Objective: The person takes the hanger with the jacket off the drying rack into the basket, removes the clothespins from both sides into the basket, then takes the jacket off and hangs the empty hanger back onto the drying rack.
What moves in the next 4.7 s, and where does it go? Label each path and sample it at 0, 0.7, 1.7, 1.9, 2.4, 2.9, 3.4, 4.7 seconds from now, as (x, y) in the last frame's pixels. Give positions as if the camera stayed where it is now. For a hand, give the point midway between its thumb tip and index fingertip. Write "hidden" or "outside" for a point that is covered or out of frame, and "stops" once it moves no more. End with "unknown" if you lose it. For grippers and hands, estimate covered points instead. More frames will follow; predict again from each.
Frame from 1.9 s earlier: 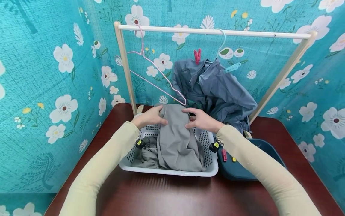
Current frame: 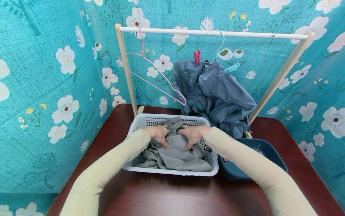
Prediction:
left hand: (173, 140) (170, 143) (153, 102) (145, 97) (131, 90) (134, 83) stops
right hand: (183, 142) (178, 143) (206, 116) (215, 110) (242, 92) (255, 83) (240, 89) (244, 88)

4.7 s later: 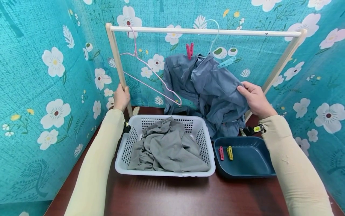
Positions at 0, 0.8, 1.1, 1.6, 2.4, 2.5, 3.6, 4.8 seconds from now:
blue-gray jacket: (208, 90) (207, 100) (208, 106) (210, 114) (208, 118) (207, 117) (210, 120) (204, 114)
light blue wire hanger: (209, 55) (203, 70) (201, 82) (207, 94) (202, 101) (200, 100) (203, 105) (197, 94)
light blue clothespin: (226, 63) (222, 77) (220, 85) (227, 96) (224, 104) (222, 103) (225, 108) (215, 96)
red clothespin: (190, 51) (183, 69) (181, 80) (184, 93) (177, 103) (176, 102) (178, 106) (172, 97)
left hand: (129, 86) (129, 85) (129, 85) (129, 86) (129, 85) (129, 85) (168, 113) (164, 107)
right hand: (239, 86) (237, 99) (237, 104) (244, 112) (243, 116) (241, 115) (244, 120) (224, 93)

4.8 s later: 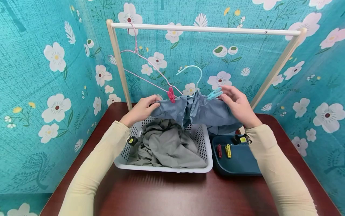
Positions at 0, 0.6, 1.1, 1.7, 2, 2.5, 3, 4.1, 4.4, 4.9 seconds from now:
blue-gray jacket: (203, 112) (202, 112) (201, 105) (200, 102) (201, 103) (201, 104) (202, 104) (200, 114) stops
light blue wire hanger: (197, 91) (195, 92) (190, 84) (188, 78) (190, 80) (191, 81) (191, 81) (198, 85) (203, 78) (206, 82)
light blue clothespin: (215, 94) (215, 94) (235, 118) (242, 142) (239, 150) (237, 152) stops
red clothespin: (171, 95) (170, 96) (166, 90) (165, 87) (166, 88) (167, 89) (168, 89) (174, 93) (177, 94) (179, 97)
left hand: (163, 104) (163, 104) (160, 99) (160, 97) (161, 97) (161, 98) (162, 98) (166, 102) (169, 103) (172, 103)
right hand: (224, 91) (228, 90) (242, 110) (246, 134) (241, 144) (241, 148) (241, 137) (190, 99) (183, 90) (179, 88)

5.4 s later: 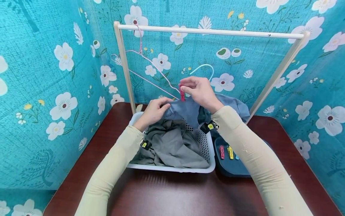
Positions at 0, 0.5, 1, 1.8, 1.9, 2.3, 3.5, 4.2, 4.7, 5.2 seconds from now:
blue-gray jacket: (202, 112) (205, 111) (201, 101) (202, 101) (201, 101) (201, 101) (198, 103) (200, 103) (199, 105) (201, 106)
light blue wire hanger: (210, 79) (198, 83) (189, 77) (189, 77) (189, 78) (189, 78) (194, 78) (187, 80) (182, 84) (173, 88)
red clothespin: (182, 93) (196, 107) (231, 138) (245, 153) (245, 155) stops
left hand: (175, 103) (168, 98) (162, 96) (161, 96) (161, 97) (161, 97) (164, 97) (159, 96) (163, 95) (169, 95)
right hand: (182, 85) (197, 98) (231, 131) (246, 149) (247, 150) (248, 149) (203, 104) (221, 90) (226, 92) (229, 92)

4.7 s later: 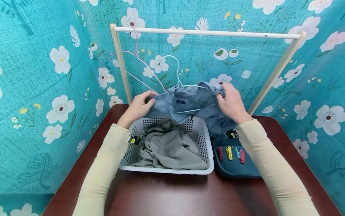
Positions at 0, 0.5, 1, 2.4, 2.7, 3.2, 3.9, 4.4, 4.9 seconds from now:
blue-gray jacket: (197, 106) (199, 107) (199, 105) (196, 111) (195, 109) (194, 108) (194, 109) (193, 109) (188, 112)
light blue wire hanger: (180, 85) (170, 89) (172, 88) (167, 92) (167, 87) (163, 85) (165, 85) (166, 88) (168, 82)
left hand: (160, 97) (166, 97) (168, 98) (165, 96) (164, 91) (161, 88) (162, 89) (162, 89) (163, 85)
right hand: (224, 93) (227, 93) (224, 92) (234, 101) (234, 103) (228, 104) (227, 100) (225, 104) (209, 114)

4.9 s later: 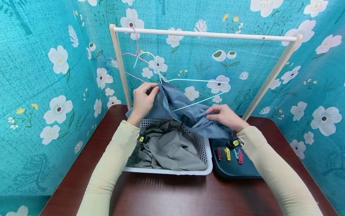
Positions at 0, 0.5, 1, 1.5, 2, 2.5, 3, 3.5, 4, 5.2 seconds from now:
blue-gray jacket: (187, 112) (186, 119) (189, 123) (190, 124) (190, 125) (189, 124) (190, 124) (189, 125) (187, 125) (185, 126)
light blue wire hanger: (167, 82) (171, 86) (173, 94) (174, 96) (178, 98) (185, 99) (192, 100) (202, 97) (208, 97) (217, 93)
left hand: (162, 85) (165, 87) (170, 92) (171, 95) (174, 97) (170, 96) (167, 101) (160, 102) (157, 106) (171, 131)
right hand: (208, 115) (191, 130) (219, 101) (224, 107) (222, 113) (232, 113) (238, 114) (247, 113) (252, 114) (260, 113)

